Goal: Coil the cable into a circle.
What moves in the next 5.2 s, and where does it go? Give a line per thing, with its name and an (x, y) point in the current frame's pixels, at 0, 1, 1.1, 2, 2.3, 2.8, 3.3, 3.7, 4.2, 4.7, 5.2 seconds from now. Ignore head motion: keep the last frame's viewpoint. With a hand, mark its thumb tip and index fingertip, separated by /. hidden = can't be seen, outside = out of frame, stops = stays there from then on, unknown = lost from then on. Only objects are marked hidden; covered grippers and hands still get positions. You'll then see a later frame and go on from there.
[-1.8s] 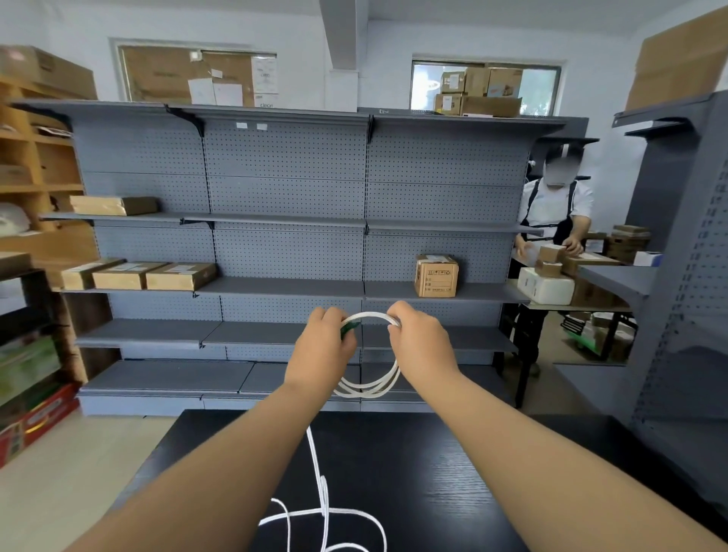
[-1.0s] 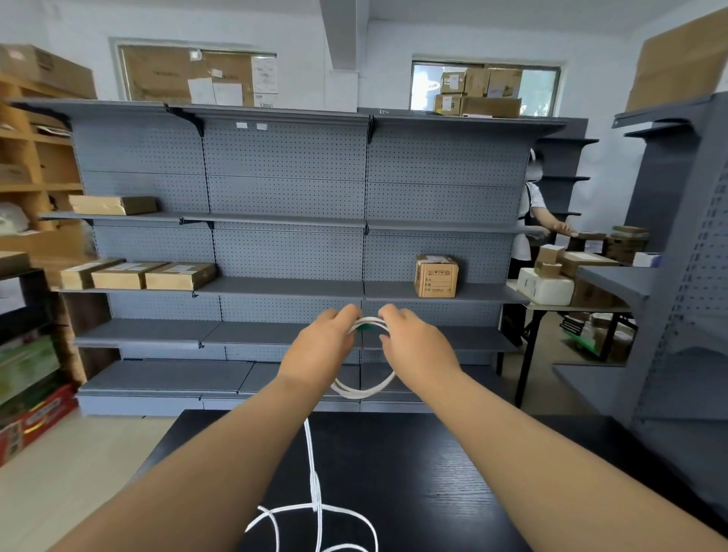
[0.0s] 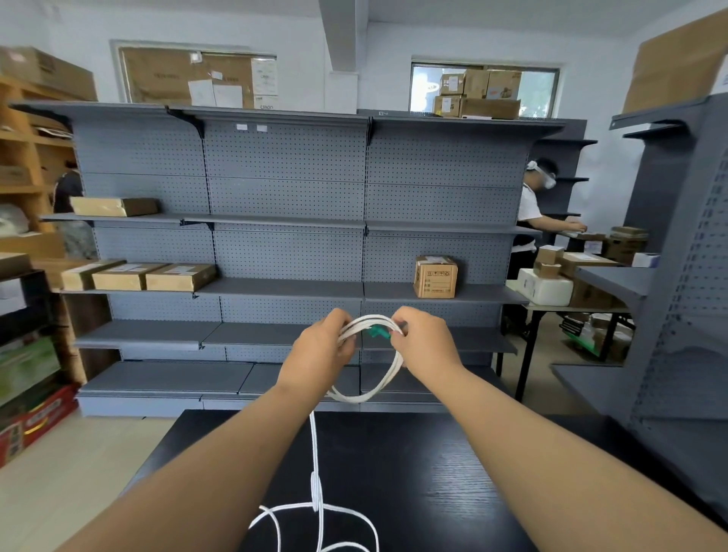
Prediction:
left hand: (352, 332)/(349, 328) (349, 339)/(343, 330) (351, 336)/(347, 318) (355, 340)/(352, 333) (346, 346)/(350, 328) (329, 337)/(351, 321) (345, 334)/(342, 332) (338, 330)/(337, 336) (328, 336)/(338, 332) (337, 330)/(336, 332) (324, 332)/(335, 328)
right hand: (391, 330)/(388, 330) (395, 332)/(388, 328) (396, 332)/(390, 328) (386, 336)/(381, 337) (391, 332)/(387, 335) (387, 331)/(381, 325) (395, 322)/(385, 319) (403, 321)/(391, 317) (387, 330)/(383, 325) (395, 320)/(387, 322) (395, 322)/(387, 317)

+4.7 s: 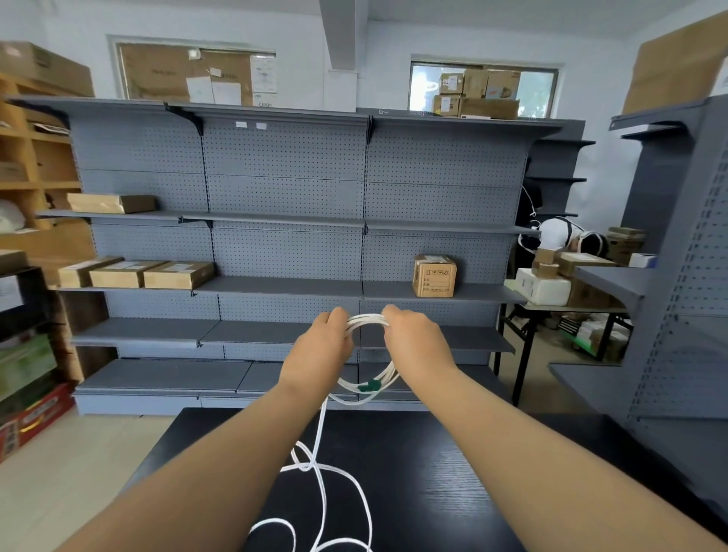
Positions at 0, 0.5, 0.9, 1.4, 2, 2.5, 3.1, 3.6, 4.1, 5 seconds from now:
white cable with green connector: (355, 390) (356, 394) (350, 395) (357, 389) (365, 372) (362, 379) (351, 401) (352, 394) (348, 407) (336, 404)
left hand: (339, 329)/(339, 331) (327, 331)/(338, 326) (337, 321)/(334, 327) (346, 351)/(337, 363) (359, 306)/(358, 325) (371, 295)/(364, 314) (358, 315)/(347, 340) (315, 302)/(336, 333) (342, 297)/(343, 343) (328, 300)/(331, 330)
right hand: (397, 319)/(389, 321) (397, 321)/(389, 316) (390, 318)/(385, 321) (410, 324)/(401, 329) (415, 316)/(410, 316) (386, 329)/(390, 323) (376, 332)/(383, 343) (376, 327)/(381, 338) (361, 338)/(371, 349) (353, 340)/(361, 318)

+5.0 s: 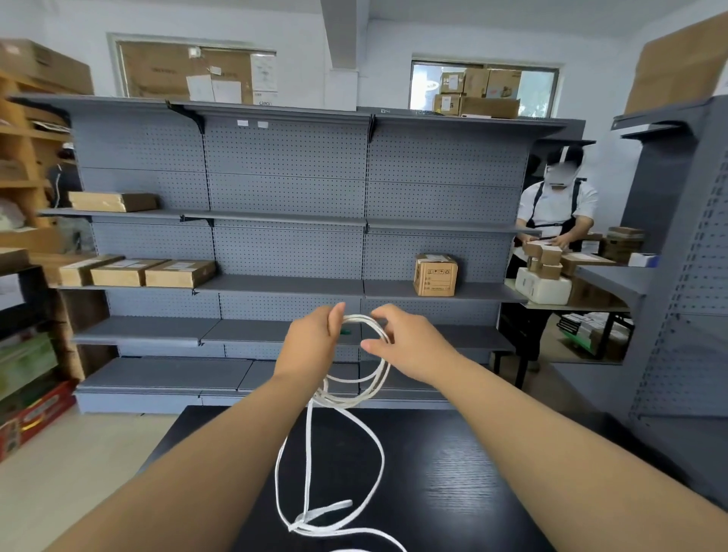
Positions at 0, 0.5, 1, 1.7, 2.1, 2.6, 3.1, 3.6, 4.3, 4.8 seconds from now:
white cable with green connector: (344, 401) (349, 411) (354, 414) (361, 409) (362, 404) (362, 387) (364, 385) (371, 361) (323, 371) (315, 358)
left hand: (335, 297)/(338, 327) (353, 305)/(340, 342) (359, 316)/(348, 351) (351, 336)/(347, 340) (352, 331)/(347, 337) (356, 336)/(347, 343) (347, 324)/(346, 333) (321, 328)/(316, 364) (285, 290)/(286, 315) (292, 297)/(300, 310)
right hand: (360, 337)/(368, 316) (352, 339)/(367, 324) (368, 330)/(382, 332) (376, 338)/(387, 334) (370, 340)/(383, 335) (391, 320)/(400, 328) (396, 320)/(398, 321) (400, 286)/(408, 294) (372, 317)/(366, 309) (360, 291)/(366, 300)

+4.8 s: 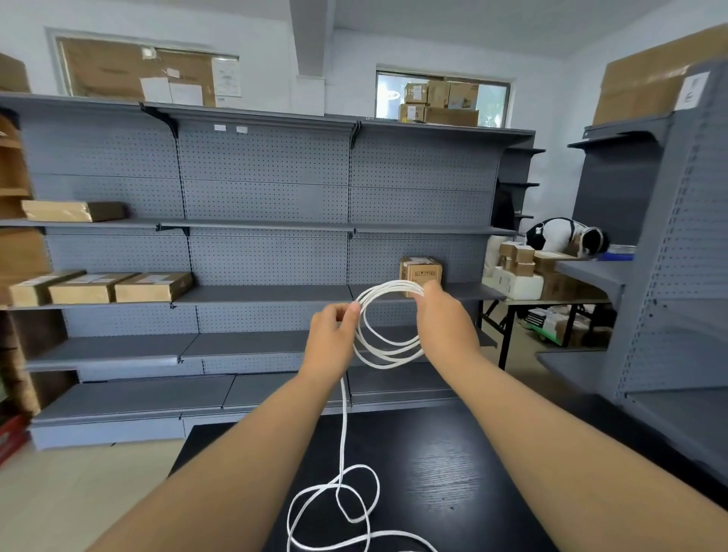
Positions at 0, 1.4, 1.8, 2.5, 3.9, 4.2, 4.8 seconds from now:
white cable with green connector: (380, 357) (429, 337) (440, 343) (434, 350) (430, 357) (430, 366) (437, 368)
left hand: (353, 298)/(357, 311) (396, 253)/(404, 280) (406, 266)/(425, 293) (394, 268)/(407, 299) (410, 286)/(410, 309) (428, 288)/(415, 301) (423, 294)/(418, 319)
right hand: (422, 288)/(424, 297) (448, 292)/(445, 304) (463, 299)/(454, 309) (445, 312)/(441, 324) (448, 309)/(452, 313) (443, 314)/(442, 303) (452, 311)/(455, 316)

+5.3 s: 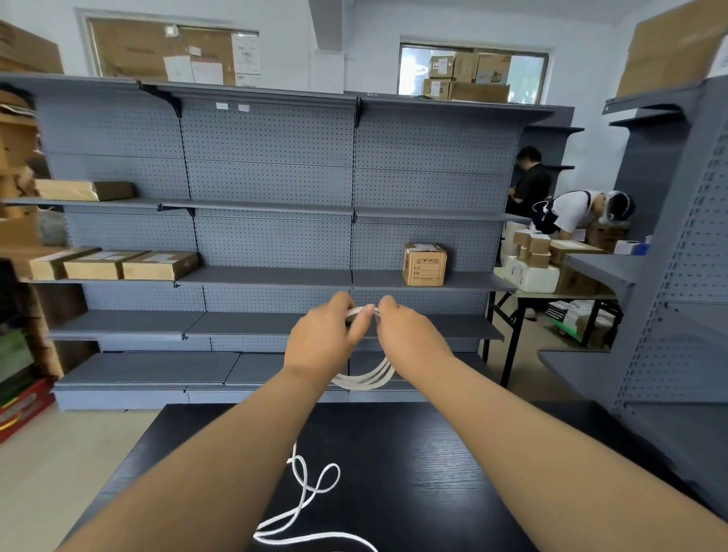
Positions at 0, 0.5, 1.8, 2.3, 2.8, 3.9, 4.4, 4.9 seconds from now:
white cable with green connector: (359, 381) (360, 372) (319, 400) (284, 407) (276, 396) (277, 392) (264, 408) (276, 401)
left hand: (367, 301)/(350, 311) (343, 308)/(341, 307) (311, 341)/(311, 337) (279, 344)/(275, 339) (275, 338)/(268, 329) (256, 332)/(254, 335) (254, 343)/(255, 340) (267, 346)/(261, 346)
right hand: (386, 313)/(384, 315) (389, 307)/(394, 315) (347, 340)/(344, 333) (317, 348)/(318, 345) (314, 343)/(308, 323) (310, 331)/(319, 336) (304, 349)/(296, 332) (313, 337)/(319, 344)

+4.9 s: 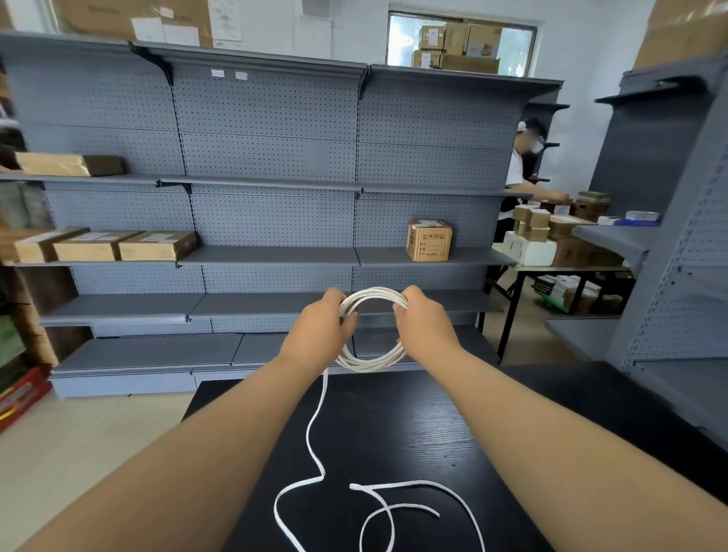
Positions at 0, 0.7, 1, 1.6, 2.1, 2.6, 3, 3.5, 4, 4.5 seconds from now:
white cable with green connector: (366, 363) (365, 363) (361, 364) (361, 369) (363, 367) (355, 377) (355, 378) (359, 379) (365, 366) (370, 343)
left hand: (354, 310)/(346, 310) (350, 308)/(344, 309) (342, 303)/(334, 304) (348, 305)/(344, 299) (350, 301)/(348, 295) (345, 305)/(344, 300) (347, 307)/(344, 300) (356, 310)/(353, 301) (356, 298)/(342, 293) (352, 284)/(342, 291)
right hand: (397, 301)/(400, 307) (391, 302)/(383, 300) (386, 303)/(379, 290) (392, 308)/(382, 302) (393, 310)/(389, 300) (360, 323)/(361, 296) (374, 310)/(372, 310) (377, 310)/(377, 307) (398, 302)/(393, 309) (408, 293)/(403, 298)

